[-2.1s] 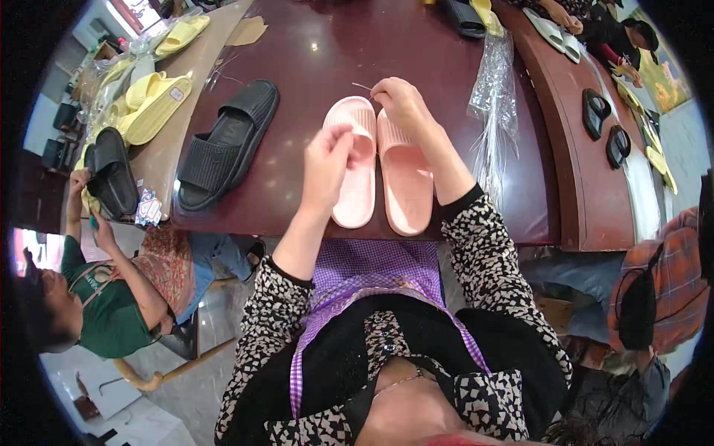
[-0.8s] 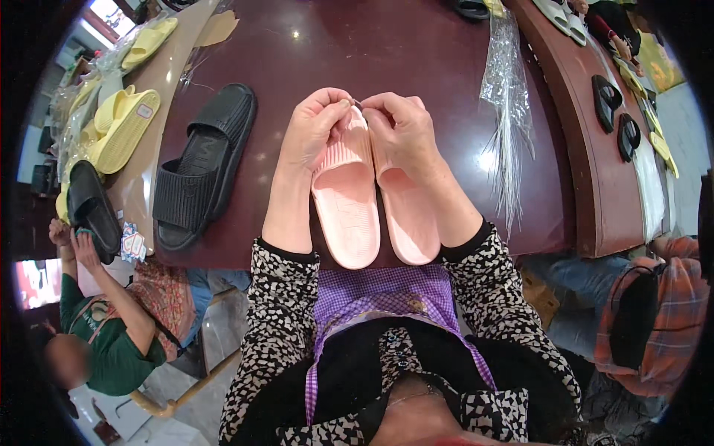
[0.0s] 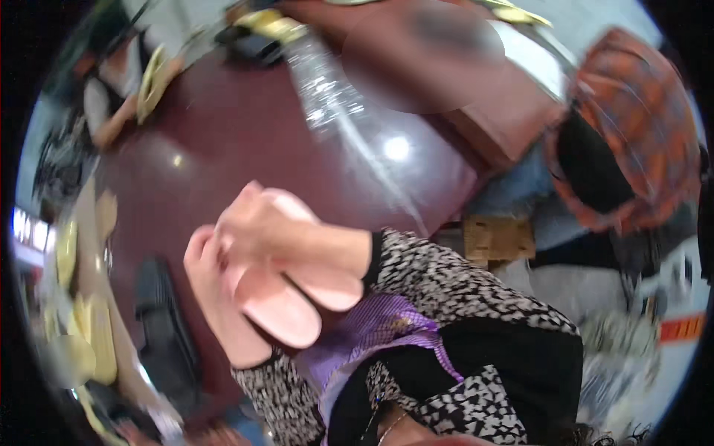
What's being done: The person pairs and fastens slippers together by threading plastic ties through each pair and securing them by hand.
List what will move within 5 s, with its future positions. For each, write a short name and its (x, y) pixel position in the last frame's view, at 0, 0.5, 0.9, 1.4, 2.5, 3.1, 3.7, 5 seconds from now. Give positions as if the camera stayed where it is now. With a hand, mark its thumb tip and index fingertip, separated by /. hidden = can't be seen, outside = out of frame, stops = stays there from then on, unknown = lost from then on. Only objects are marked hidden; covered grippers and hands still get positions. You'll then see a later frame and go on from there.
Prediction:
pink slipper: (271, 295) (258, 278) (259, 268) (439, 23) (438, 31) stops
pink slipper: (318, 273) (296, 238) (285, 218) outside (470, 37) stops
black slipper: (170, 362) (170, 362) (170, 362) (170, 362) (173, 350) (246, 312) (211, 294) (238, 241)
black slipper: (157, 301) (157, 301) (157, 301) (157, 301) (166, 291) (286, 225) (297, 218) (279, 199)
thin plastic tie: (229, 212) (238, 200) (215, 202) hidden hidden hidden hidden hidden
left hand: (216, 235)/(220, 235) (181, 234)/(180, 228) (190, 227)/(192, 221) (200, 214)/(205, 210) (193, 383)/(188, 376) (240, 364)/(225, 343) (132, 274)/(130, 258) (347, 230)/(341, 216)
right hand: (233, 256)/(236, 241) (264, 259)/(273, 245) (266, 247)/(274, 240) (453, 4)/outside (320, 244)/(309, 240) (328, 183)/(320, 193) (271, 144)/(268, 151) (370, 130)/(371, 128)

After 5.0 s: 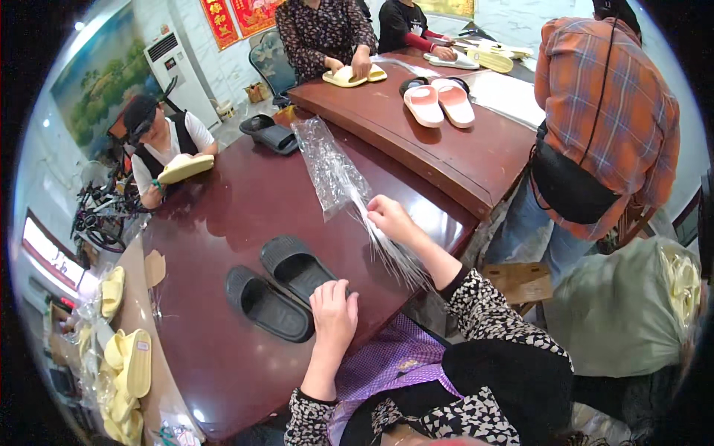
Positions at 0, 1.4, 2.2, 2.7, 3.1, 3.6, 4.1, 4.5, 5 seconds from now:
clear bag of plastic ties: (344, 184) (339, 185) (329, 191) (329, 191) (320, 192) (325, 188) (329, 182) (333, 179) (341, 178)
thin plastic tie: hidden hidden (297, 232) (299, 231) (301, 232) (295, 242) (289, 255) (377, 194) (389, 205)
left hand: (354, 295)/(346, 283) (349, 230)/(350, 226) (336, 230)/(336, 228) (341, 230)/(341, 228) (348, 232)/(349, 229) (351, 244)/(353, 243) (347, 250)/(350, 243) (325, 232)/(328, 218) (355, 199)/(331, 186)
right hand: (371, 210)/(373, 208) (366, 239)/(369, 232) (363, 226)/(365, 221) (354, 202)/(361, 208) (328, 199)/(338, 194) (338, 191)/(338, 190) (343, 178)/(346, 175) (367, 171)/(369, 165) (380, 203)/(387, 199)

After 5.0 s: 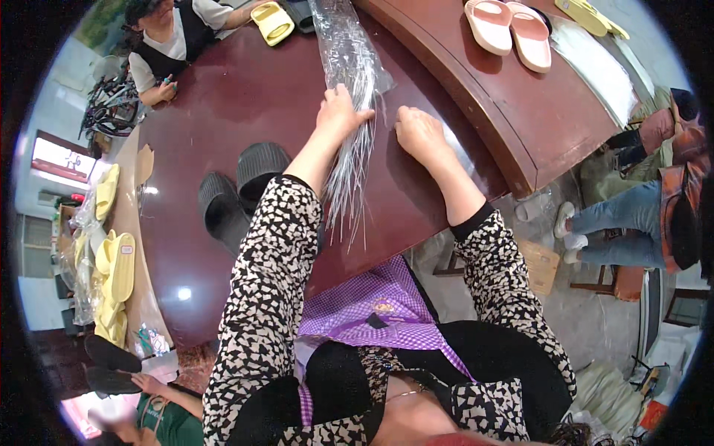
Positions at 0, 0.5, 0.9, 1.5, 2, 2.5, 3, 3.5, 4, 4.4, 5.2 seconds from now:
thin plastic tie: (404, 129) (416, 155) (466, 216) (402, 218) (300, 259) (273, 276) (279, 277) (292, 288) (285, 245) (274, 208) (264, 165)
left hand: (366, 109)/(340, 87) (362, 104)/(355, 98) (362, 103)/(352, 94) (379, 212)/(382, 197) (299, 267)/(289, 259) (269, 279)/(264, 275) (275, 288)/(270, 286) (287, 300)/(283, 299) (281, 263)/(276, 262) (281, 223)/(277, 223) (253, 205)/(247, 205)
right hand: (396, 123)/(405, 120) (424, 182)/(419, 174) (504, 204)/(497, 200) (415, 217)/(409, 215) (324, 254)/(325, 252) (288, 277)/(286, 273) (295, 253)/(283, 253) (306, 262)/(297, 261) (291, 220)/(288, 221) (288, 191)/(283, 192) (259, 135)/(280, 129)

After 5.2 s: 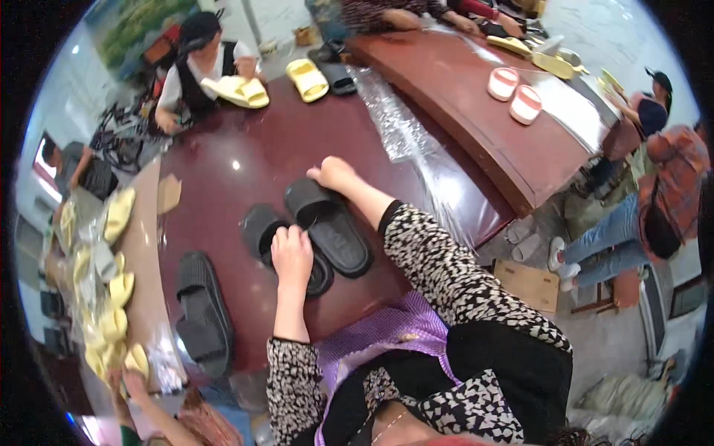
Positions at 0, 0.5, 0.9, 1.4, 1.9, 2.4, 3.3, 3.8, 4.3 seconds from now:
thin plastic tie: (319, 198) (313, 179) (306, 183) (279, 199) (275, 198) (289, 194) (296, 208) (297, 205) (298, 200)
left hand: (304, 234)/(298, 233) (308, 242)/(305, 241) (305, 250)/(302, 248) (308, 249)/(306, 246) (304, 257)/(301, 252) (285, 200)/(286, 195) (289, 208)/(292, 208) (291, 209)/(294, 207) (289, 201)/(293, 202)
right hand: (309, 173)/(325, 172) (315, 178)/(320, 178) (314, 188)/(317, 185) (285, 205)/(287, 202) (279, 202)/(279, 199) (296, 207)/(294, 206) (302, 206)/(297, 203) (304, 207)/(302, 206) (307, 203)/(304, 200)

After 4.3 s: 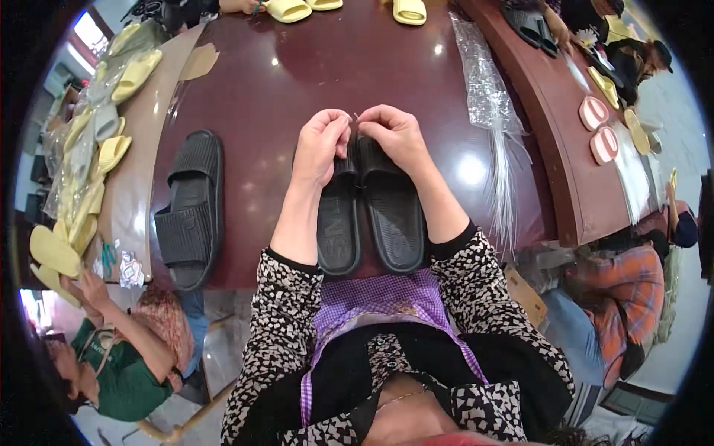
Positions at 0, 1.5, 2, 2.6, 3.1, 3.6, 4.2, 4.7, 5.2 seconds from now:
black slipper: (336, 210) (331, 197) (369, 178) (579, 123) stops
black slipper: (392, 206) (394, 194) (426, 167) (609, 149) stops
black slipper: (187, 236) (187, 236) (187, 236) (187, 236) (187, 236) (206, 230) (304, 238) (276, 198) (341, 170)
black slipper: (197, 167) (197, 167) (197, 167) (197, 167) (197, 167) (222, 160) (398, 186) (394, 195) (416, 187)
left hand: (344, 116)/(349, 118) (270, 113)/(263, 106) (270, 126)/(267, 119) (287, 126)/(285, 117) (171, 258)/(155, 255) (197, 264)/(185, 245) (259, 256)/(253, 229) (217, 108)/(221, 98) (344, 186)/(343, 166)
right hand: (363, 125)/(360, 121) (365, 188)/(379, 180) (400, 155)/(413, 158) (573, 122)/(573, 118) (399, 214)/(396, 210) (403, 214)/(398, 208) (456, 165)/(444, 163) (419, 104)/(416, 96) (521, 180)/(523, 176)

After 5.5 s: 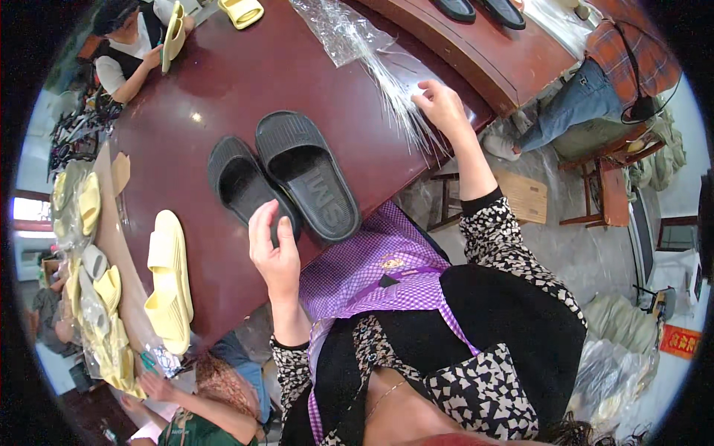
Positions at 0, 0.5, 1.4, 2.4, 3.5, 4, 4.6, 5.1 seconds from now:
thin plastic tie: hidden hidden (405, 91) (408, 60) (447, 115) (493, 123) (522, 133) (436, 137)
left hand: (282, 218)/(274, 205) (289, 223)/(284, 209) (383, 114)/(400, 96) (383, 120)/(399, 102) (381, 94)/(398, 79) (376, 79)/(380, 77) (377, 81)/(386, 71) (394, 129)/(400, 107)
right hand: (420, 96)/(424, 88) (424, 101)/(425, 96) (412, 85)/(415, 81) (415, 61)/(413, 60) (457, 122)/(453, 124) (514, 132)/(513, 136) (576, 129)/(569, 130) (446, 129)/(441, 132)

